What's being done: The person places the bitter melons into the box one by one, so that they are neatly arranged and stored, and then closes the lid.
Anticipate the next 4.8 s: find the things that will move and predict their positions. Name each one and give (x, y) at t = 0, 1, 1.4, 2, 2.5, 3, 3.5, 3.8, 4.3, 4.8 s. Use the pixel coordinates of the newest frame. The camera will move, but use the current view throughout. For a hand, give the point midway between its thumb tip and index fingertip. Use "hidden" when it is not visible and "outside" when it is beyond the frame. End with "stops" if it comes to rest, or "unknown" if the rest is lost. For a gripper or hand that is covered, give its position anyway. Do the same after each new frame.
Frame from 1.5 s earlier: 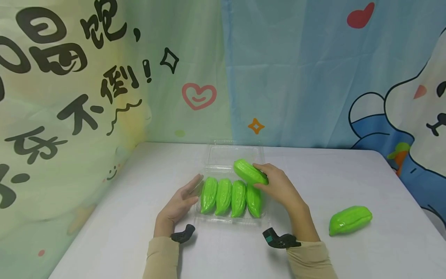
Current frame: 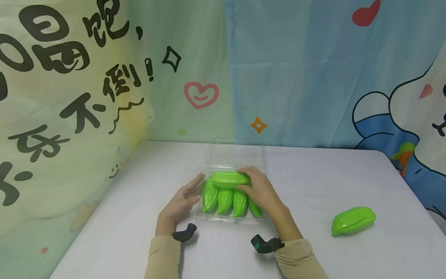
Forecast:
right hand: (243, 177) (243, 176) (243, 175) (267, 163) (305, 158) (345, 164) (364, 180) (369, 188) (361, 198) (355, 201)

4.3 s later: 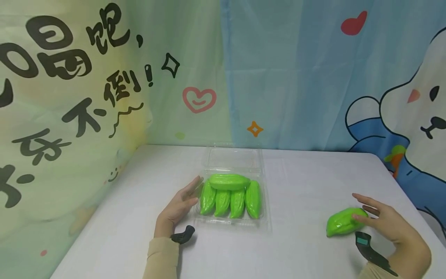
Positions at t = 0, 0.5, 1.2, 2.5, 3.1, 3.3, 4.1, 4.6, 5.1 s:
green bitter melon: (346, 222) (346, 222) (342, 217) (328, 213) (319, 210) (317, 208) (308, 196) (293, 190) (282, 187)
right hand: (354, 199) (349, 202) (346, 201) (336, 204) (329, 202) (327, 202) (319, 192) (306, 186) (294, 184)

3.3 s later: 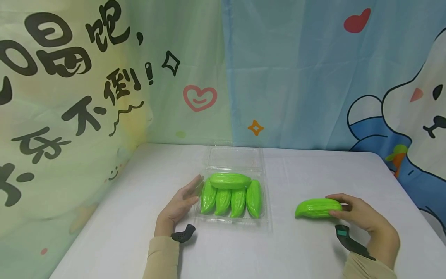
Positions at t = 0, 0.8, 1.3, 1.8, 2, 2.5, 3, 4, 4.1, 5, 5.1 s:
green bitter melon: (318, 208) (310, 196) (295, 190) (284, 187) (280, 187) (270, 186) (256, 186) (237, 192) (236, 193) (231, 194) (231, 194)
right hand: (328, 201) (320, 192) (307, 185) (295, 184) (292, 183) (282, 182) (268, 182) (250, 190) (249, 192) (245, 193) (245, 193)

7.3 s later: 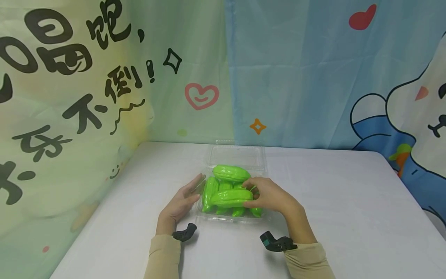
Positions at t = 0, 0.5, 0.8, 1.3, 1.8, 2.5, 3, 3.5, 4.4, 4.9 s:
right hand: (247, 195) (248, 199) (248, 201) (247, 194) (247, 190) (248, 193) (250, 195) (254, 173) (243, 177) (243, 178)

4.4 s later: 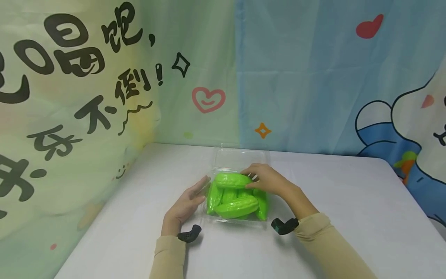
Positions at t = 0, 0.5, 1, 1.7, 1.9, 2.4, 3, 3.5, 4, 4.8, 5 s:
right hand: (248, 180) (248, 181) (251, 176) (277, 160) (276, 164) (273, 167) (271, 168) (272, 166) stops

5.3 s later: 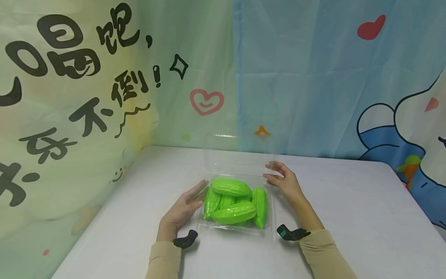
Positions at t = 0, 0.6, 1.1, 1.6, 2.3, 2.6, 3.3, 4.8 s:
green bitter melon: (231, 187) (231, 187) (231, 187) (231, 187) (231, 187) (231, 187) (231, 187) (238, 176)
green bitter melon: (235, 212) (235, 212) (235, 212) (235, 212) (235, 212) (235, 212) (235, 212) (241, 197)
right hand: (271, 168) (272, 171) (274, 176) (273, 177) (273, 175) (276, 178) (276, 189) (282, 195)

